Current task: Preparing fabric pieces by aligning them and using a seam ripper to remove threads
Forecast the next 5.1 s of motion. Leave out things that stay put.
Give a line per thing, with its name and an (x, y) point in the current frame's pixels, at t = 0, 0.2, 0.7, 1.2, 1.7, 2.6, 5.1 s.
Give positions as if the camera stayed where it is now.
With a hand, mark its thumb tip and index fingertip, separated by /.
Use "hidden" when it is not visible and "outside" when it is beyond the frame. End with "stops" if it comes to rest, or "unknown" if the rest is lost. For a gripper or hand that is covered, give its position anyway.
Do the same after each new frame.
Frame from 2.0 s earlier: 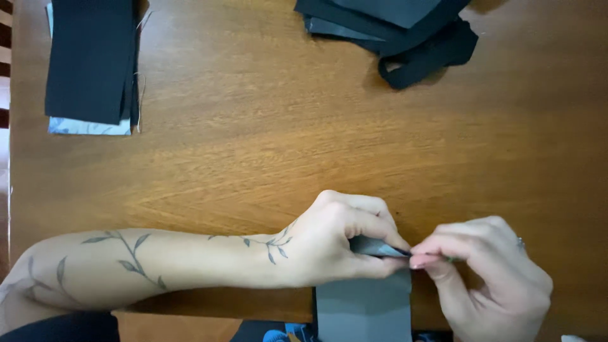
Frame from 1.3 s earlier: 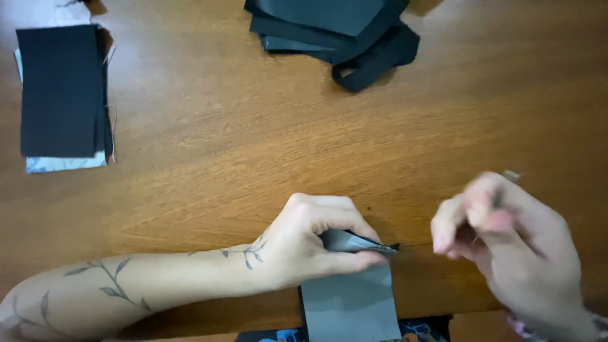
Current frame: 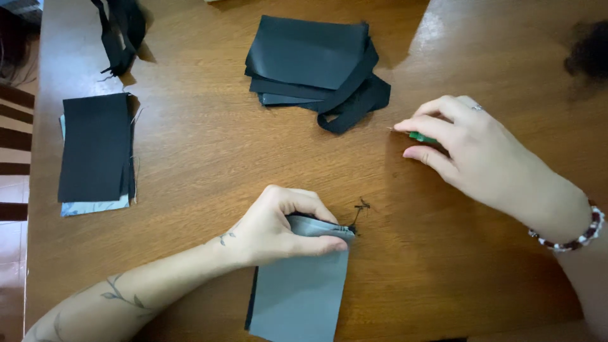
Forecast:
gray and black stitched fabric piece: (300, 280) (300, 282) (303, 284) (298, 295) (283, 290) (282, 293) (323, 287)
loose black thread: (361, 208) (361, 208) (352, 222) hidden hidden (391, 190) hidden
left hand: (342, 247)/(337, 236) (343, 251)/(340, 239) (341, 246)/(333, 241) (339, 257)/(329, 252) (331, 265)/(318, 258) (331, 265)/(320, 256) (358, 250)/(347, 236)
right hand: (406, 152)/(395, 131) (371, 227)/(348, 195) (350, 220)/(358, 244) (376, 228)/(398, 249) (381, 240)/(363, 225) (394, 286)/(381, 184) (484, 104)/(487, 77)

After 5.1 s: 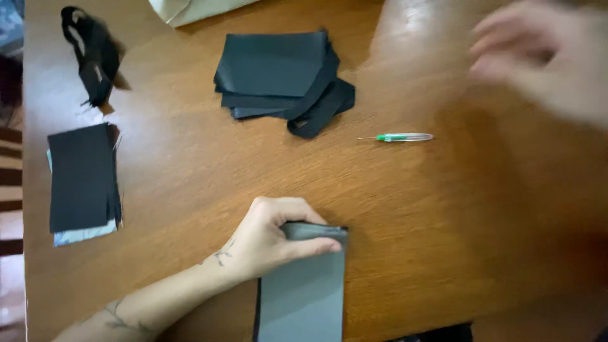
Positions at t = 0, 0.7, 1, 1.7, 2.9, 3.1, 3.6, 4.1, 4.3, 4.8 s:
gray and black stitched fabric piece: (303, 288) (307, 277) (311, 279) (307, 285) (315, 282) (312, 284) (312, 275) (312, 275) (312, 275) (307, 277)
left hand: (334, 248)/(324, 236) (345, 242)/(343, 228) (346, 245)/(340, 234) (344, 248)/(338, 237) (347, 249)/(342, 234) (346, 246)/(337, 237) (341, 240)/(342, 222) (343, 242)/(342, 225) (343, 240)/(343, 224) (342, 243)/(338, 230)
right hand: (444, 95)/(443, 69) (352, 220)/(348, 217) (355, 209)/(362, 221) (374, 189)/(380, 203) (354, 217)/(355, 225) (374, 182)/(368, 197) (350, 218)/(345, 210) (346, 220)/(348, 204) (351, 206)/(353, 199) (359, 207)/(354, 200)

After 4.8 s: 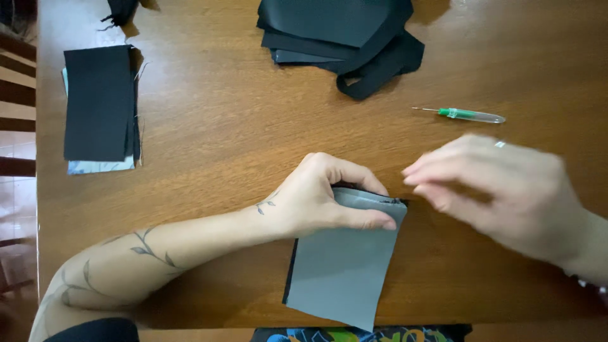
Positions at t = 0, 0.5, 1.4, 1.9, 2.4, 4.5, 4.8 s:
left hand: (390, 227)/(384, 212) (391, 229)/(390, 212) (391, 229)/(383, 215) (389, 225)/(386, 217) (374, 218)/(374, 217) (374, 210)/(378, 209) (375, 216)/(384, 207)
right hand: (419, 190)/(413, 181) (408, 194)/(415, 204) (409, 196)/(408, 206) (406, 199)/(403, 212) (395, 206)/(402, 228) (524, 85)/(530, 69) (407, 251)/(396, 203)

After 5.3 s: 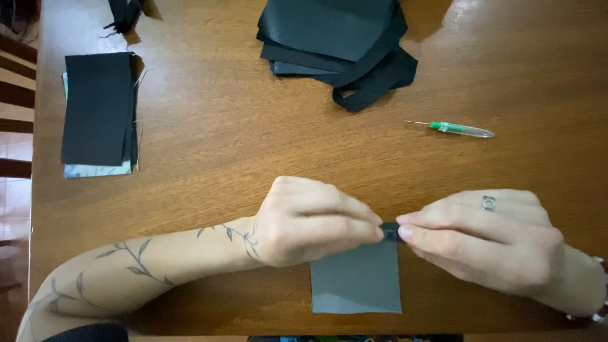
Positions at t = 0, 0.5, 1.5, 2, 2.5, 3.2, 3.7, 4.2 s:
gray and black stitched fabric piece: (355, 268) (349, 270) (342, 275) (344, 275) (343, 274) (343, 272) (349, 259) (354, 255)
left hand: (361, 234)/(379, 232) (371, 238)/(370, 242) (371, 234)/(365, 245) (378, 233)/(361, 239) (372, 236)/(374, 242) (368, 234)/(369, 240) (381, 228)/(384, 207) (369, 199)/(383, 192)
right hand: (407, 238)/(408, 235) (396, 243)/(393, 227) (420, 231)/(391, 226) (417, 253)/(399, 236) (419, 251)/(403, 230) (466, 207)/(452, 194) unknown

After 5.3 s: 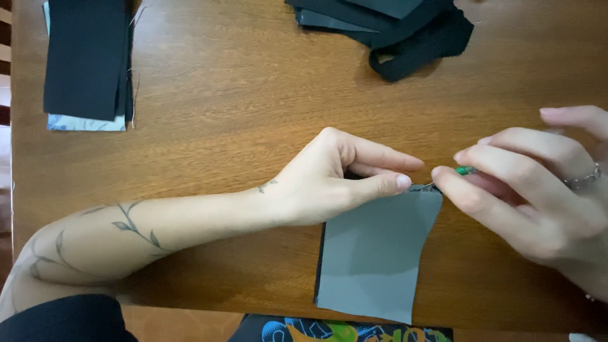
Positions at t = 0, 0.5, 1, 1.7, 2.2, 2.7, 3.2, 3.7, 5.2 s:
gray and black stitched fabric piece: (375, 245) (372, 247) (367, 249) (362, 251) (362, 249) (360, 253) (361, 251) (361, 251) (388, 256)
green seam ripper with clear handle: (470, 170) (470, 171) (459, 177) (464, 171) (467, 174) (458, 181) (463, 175) (465, 179) (522, 192)
left hand: (405, 185)/(421, 166) (403, 185)/(421, 167) (405, 187)/(421, 167) (404, 190)/(418, 171) (406, 189)/(420, 170) (405, 192)/(421, 173) (405, 191)/(419, 172) (405, 191)/(419, 174) (389, 202)/(428, 159)
right hand: (468, 155)/(437, 171) (473, 163)/(438, 173) (461, 156)/(435, 189) (488, 143)/(439, 181) (460, 181)/(437, 182) (459, 178)/(435, 189) (453, 177)/(434, 182) (455, 190)/(440, 181) (484, 175)/(505, 205)

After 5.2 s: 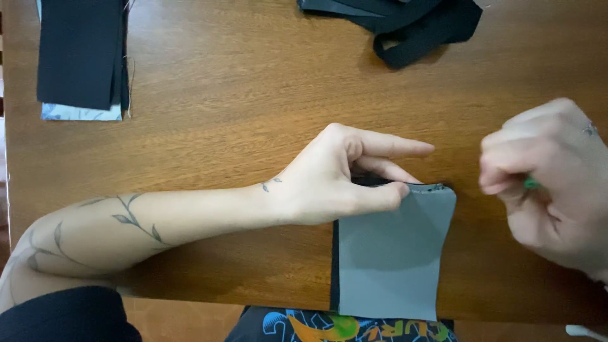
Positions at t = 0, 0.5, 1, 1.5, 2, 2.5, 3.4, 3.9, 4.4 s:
gray and black stitched fabric piece: (391, 249) (384, 250) (374, 255) (375, 256) (371, 253) (371, 247) (371, 247) (372, 248) (389, 242)
green seam ripper with clear handle: (532, 182) (475, 219) (516, 188) (484, 229) (550, 193) (484, 242) (566, 185) (511, 207) (494, 203)
left hand: (393, 194)/(434, 149) (394, 193)/(436, 149) (413, 211)/(436, 151) (416, 208)/(439, 150) (410, 207)/(437, 165) (413, 199)/(439, 156) (406, 198)/(438, 162) (409, 200)/(434, 169) (416, 191)/(421, 167)
right hand: (492, 165)/(514, 196) (432, 186)/(446, 180) (476, 175)/(480, 166) (436, 200)/(443, 182) (488, 168)/(484, 152) (444, 204)/(440, 182) (506, 153)/(503, 154) (450, 185)/(454, 199) (485, 142)/(460, 160)

